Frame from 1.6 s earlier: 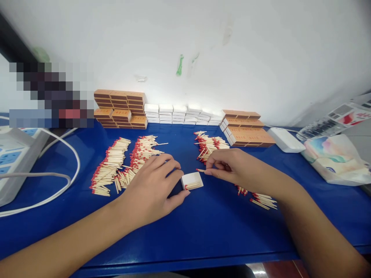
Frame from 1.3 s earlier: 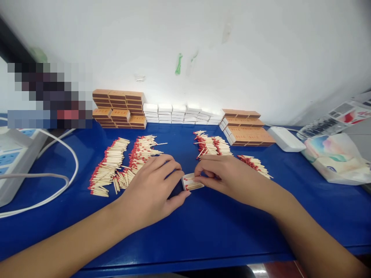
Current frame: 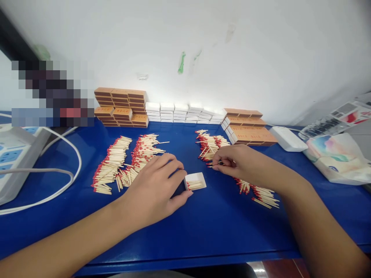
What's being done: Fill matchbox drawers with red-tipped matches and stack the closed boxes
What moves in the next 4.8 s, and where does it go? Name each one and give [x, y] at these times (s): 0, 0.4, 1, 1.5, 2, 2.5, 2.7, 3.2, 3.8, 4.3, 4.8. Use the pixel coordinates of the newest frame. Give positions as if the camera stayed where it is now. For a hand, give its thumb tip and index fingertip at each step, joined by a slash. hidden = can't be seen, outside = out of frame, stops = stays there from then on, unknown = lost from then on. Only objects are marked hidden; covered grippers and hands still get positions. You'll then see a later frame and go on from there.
red-tipped wooden match: [213, 166] [213, 166] [213, 166] [212, 165] [212, 166] [207, 167] [200, 172] [195, 183] hidden hidden hidden
red-tipped wooden match: hidden hidden hidden hidden hidden hidden hidden [212, 163] [212, 163] [213, 163] [204, 167]
right hand: [215, 166]/[218, 170] [213, 165]/[217, 168] [213, 168]/[219, 172] [212, 166]/[215, 169] [212, 166]/[213, 168] [206, 167]/[215, 171] [200, 172]/[207, 176] [215, 158]/[218, 163] [211, 163]/[215, 168] [214, 161]/[218, 166] [204, 166]/[208, 170]

